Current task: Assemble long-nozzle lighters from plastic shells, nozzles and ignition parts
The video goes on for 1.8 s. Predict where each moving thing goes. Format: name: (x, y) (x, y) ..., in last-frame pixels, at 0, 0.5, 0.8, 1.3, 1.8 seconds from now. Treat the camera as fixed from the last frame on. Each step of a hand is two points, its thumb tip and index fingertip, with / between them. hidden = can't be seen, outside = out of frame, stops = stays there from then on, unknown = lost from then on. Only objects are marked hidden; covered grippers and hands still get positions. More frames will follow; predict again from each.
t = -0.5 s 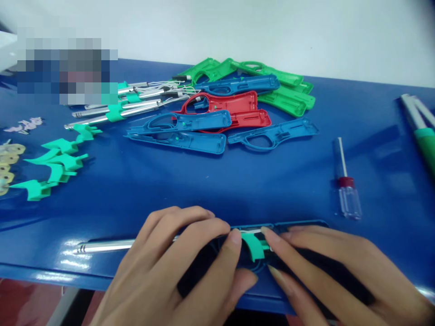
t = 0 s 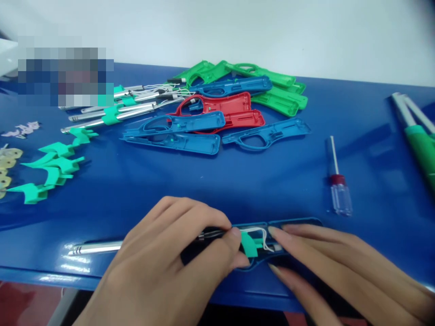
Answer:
blue lighter shell with metal nozzle, green trigger and wires: (250, 244) (263, 243) (260, 244) (256, 240) (247, 231)
screwdriver with clear and red handle: (337, 178) (334, 182) (325, 185) (321, 187) (321, 187)
left hand: (235, 248)/(245, 249) (238, 234)/(261, 235) (241, 233)/(258, 241) (229, 235)/(265, 236) (182, 215)/(202, 193)

